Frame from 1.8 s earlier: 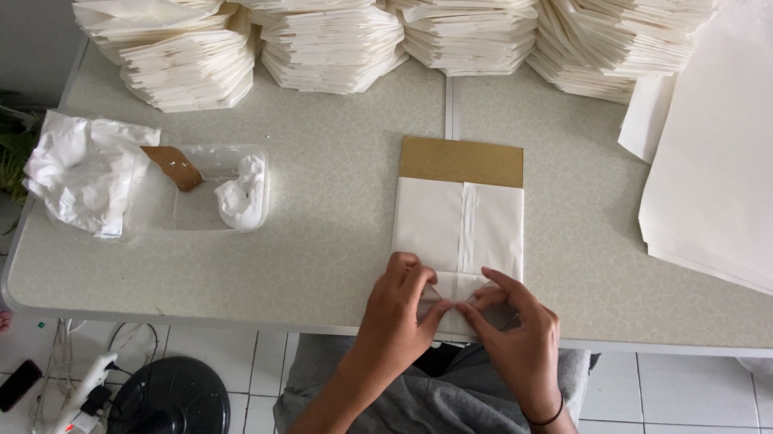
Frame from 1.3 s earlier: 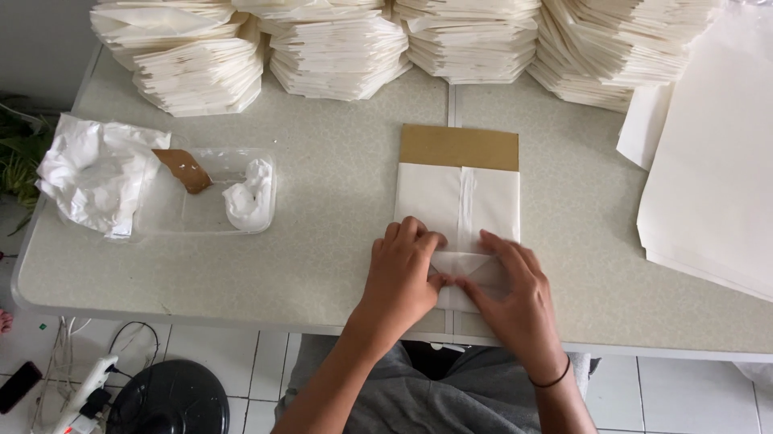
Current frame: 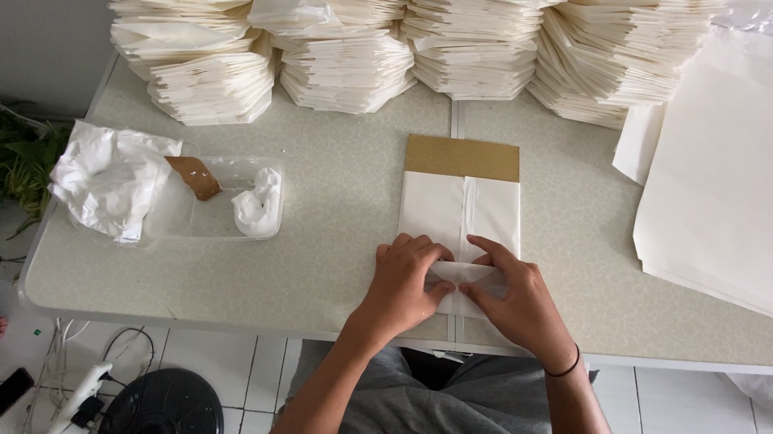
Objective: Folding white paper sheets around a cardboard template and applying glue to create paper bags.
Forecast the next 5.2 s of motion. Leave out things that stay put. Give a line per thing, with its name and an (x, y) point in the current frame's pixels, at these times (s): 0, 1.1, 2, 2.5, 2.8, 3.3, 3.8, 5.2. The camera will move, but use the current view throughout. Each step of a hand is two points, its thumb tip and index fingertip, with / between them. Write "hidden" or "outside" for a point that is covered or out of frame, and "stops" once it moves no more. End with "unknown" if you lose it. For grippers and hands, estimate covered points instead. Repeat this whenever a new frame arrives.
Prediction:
gold cardboard template: (463, 175) (464, 170) (464, 170) (464, 170) (464, 170) (429, 176) (396, 195) (404, 221)
white paper bag: (460, 241) (460, 246) (458, 253) (457, 252) (457, 254) (444, 255) (438, 257) (487, 259)
left hand: (453, 288)/(450, 263) (447, 320)/(453, 304) (432, 364)/(447, 310) (427, 362)/(431, 316) (419, 357)/(433, 321) (433, 341)/(429, 319) (452, 364)/(483, 336) (395, 191)/(374, 213)
right hand: (466, 288)/(467, 241) (475, 327)/(465, 312) (450, 363)/(465, 306) (470, 365)/(490, 309) (450, 363)/(461, 313) (486, 331)/(537, 284) (482, 309)/(551, 261) (566, 297)/(610, 262)

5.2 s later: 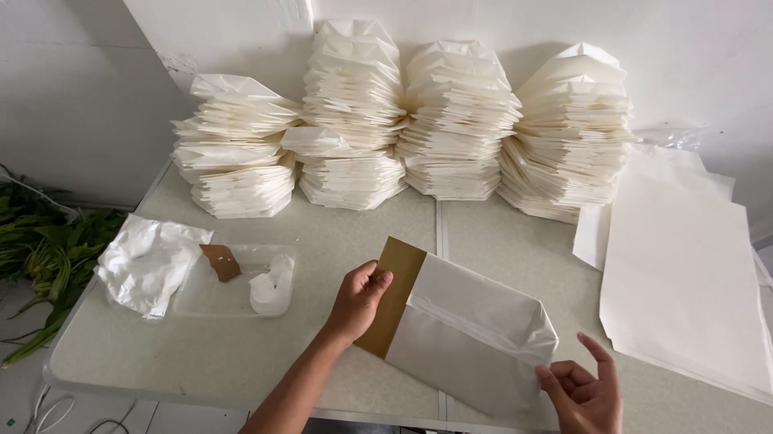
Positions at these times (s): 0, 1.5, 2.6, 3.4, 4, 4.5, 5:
gold cardboard template: (396, 299) (404, 316) (431, 313) (437, 310) (426, 296) (432, 294) (438, 293)
white paper bag: (471, 335) (477, 356) (753, 241) (584, 15) (434, 31) (242, 14) (248, 76)
left hand: (389, 273)/(371, 292) (401, 287)/(380, 298) (464, 392)/(462, 316) (451, 380)/(445, 341) (439, 339)/(437, 334) unknown
right hand: (542, 371)/(578, 338) (548, 388)/(573, 355) outside (655, 50)/(676, 39) outside outside (271, 75)/outside

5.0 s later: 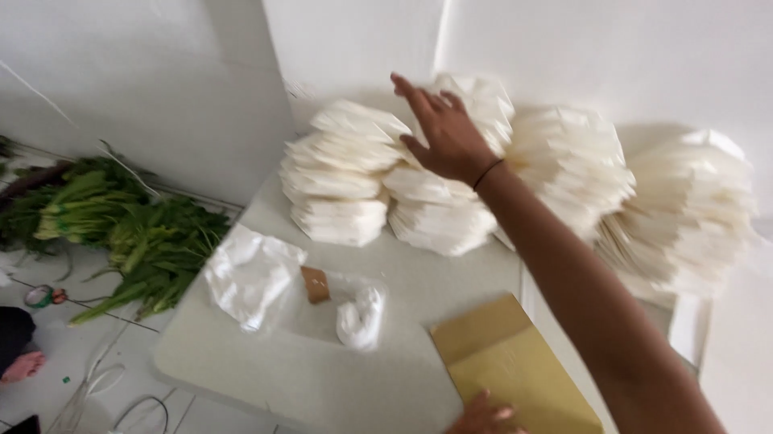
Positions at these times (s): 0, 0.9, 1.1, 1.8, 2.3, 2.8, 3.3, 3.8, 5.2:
gold cardboard template: (513, 368) (516, 370) (516, 384) (522, 396) (526, 389) (522, 342) (525, 336) stops
left hand: outside (488, 432)/outside outside outside/(487, 409) (493, 312)/(479, 323) (494, 290)/(485, 257) (480, 280)/(474, 255) (497, 340)/(486, 304) (415, 410)/(419, 399)
right hand: (403, 140)/(398, 78) outside/(630, 404) outside/(623, 417) outside outside/(648, 373) (557, 430)/(589, 375) (578, 422)/(605, 383) (569, 428)/(592, 386) outside/(764, 431)

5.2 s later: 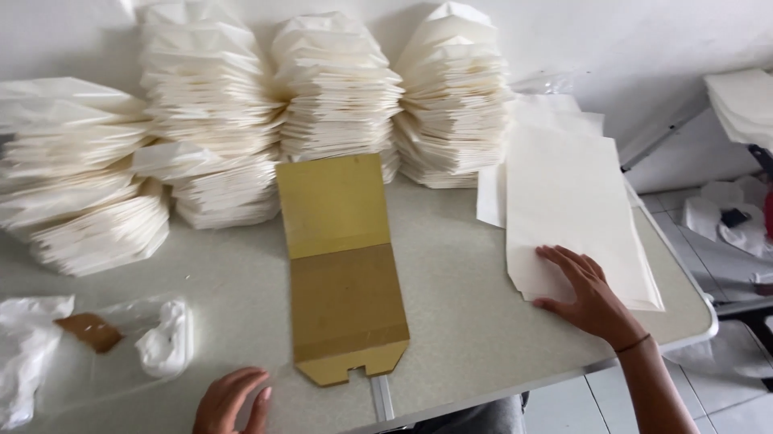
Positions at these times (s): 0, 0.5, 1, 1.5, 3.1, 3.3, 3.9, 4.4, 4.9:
gold cardboard template: (344, 268) (344, 268) (344, 268) (344, 268) (347, 305) (356, 295) (363, 286) stops
white paper sheet: (570, 215) (570, 215) (576, 213) (571, 206) hidden (431, 331) (372, 338) (343, 359) (320, 358)
left hand: (265, 389)/(267, 376) (263, 383)/(262, 371) (264, 383)/(265, 371) (271, 383)/(270, 365) (312, 400)/(322, 395) (336, 386)/(343, 378) (340, 374)/(350, 372) (331, 372)/(342, 367) (342, 388)/(327, 335)
right hand: (535, 304)/(540, 251) (519, 275)/(542, 238) (507, 256)/(534, 224) (568, 245)/(576, 229) unknown

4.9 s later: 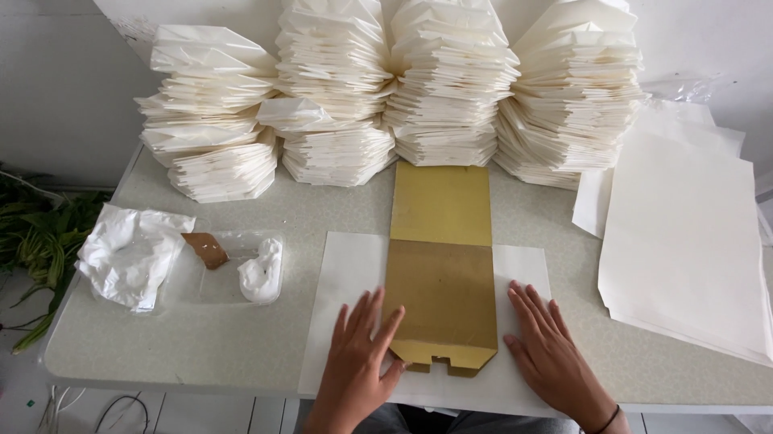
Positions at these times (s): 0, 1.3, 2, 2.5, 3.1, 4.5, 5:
gold cardboard template: (442, 268) (440, 280) (444, 233) (445, 224) stops
white paper sheet: (432, 323) (432, 323) (432, 323) (432, 323) (432, 323) (432, 323) (441, 290)
left hand: (404, 360)/(401, 306) (409, 262)/(387, 210) (403, 220)/(388, 184) (397, 302)/(393, 261) (404, 309)/(387, 263) (349, 319)/(295, 285) (404, 373)/(415, 348)
right hand: (509, 338)/(509, 289) (472, 252)/(486, 232) (470, 215)/(491, 191) (473, 346)/(469, 285) (491, 328)/(465, 295) (484, 336)/(492, 281) (481, 337)/(492, 281)

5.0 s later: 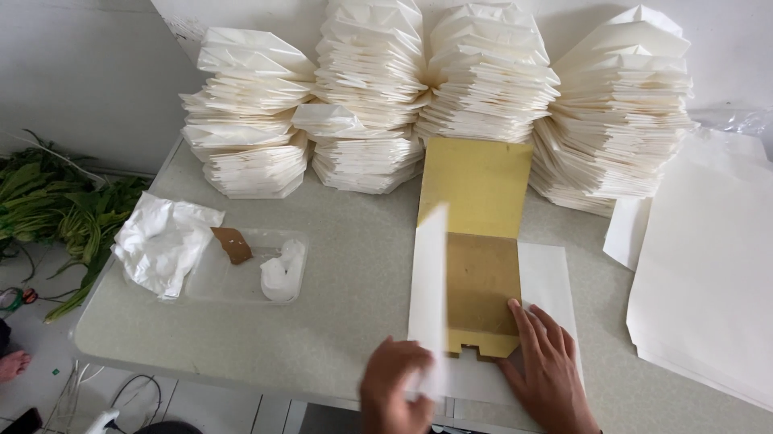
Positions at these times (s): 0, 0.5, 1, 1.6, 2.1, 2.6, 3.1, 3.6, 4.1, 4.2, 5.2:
gold cardboard template: (477, 248) (477, 248) (477, 248) (477, 248) (477, 248) (477, 248) (481, 245) (484, 247) (498, 254) (508, 254) (492, 257)
white paper sheet: (465, 313) (470, 320) (468, 321) (464, 321) (469, 318) (467, 318) (466, 320) (469, 321) (475, 329) (477, 330) (467, 325)
left hand: (416, 388)/(429, 364) (481, 414)/(467, 374) (447, 309)/(441, 261) (458, 317)/(453, 264) (452, 429)/(476, 353) (421, 399)/(446, 336) (422, 396)/(447, 343) (448, 412)/(446, 349) (476, 295)/(458, 249) (480, 298)/(464, 260) (448, 311)/(428, 263)
right hand: (497, 359)/(513, 303) (489, 373)/(508, 305) (507, 352)/(509, 306) (505, 353)/(510, 308) (491, 372)/(514, 307) (504, 308)/(526, 266) (511, 292)/(529, 263) (528, 294)/(540, 266) (529, 288)/(543, 263) (526, 291)/(540, 265) (516, 301)/(531, 267)

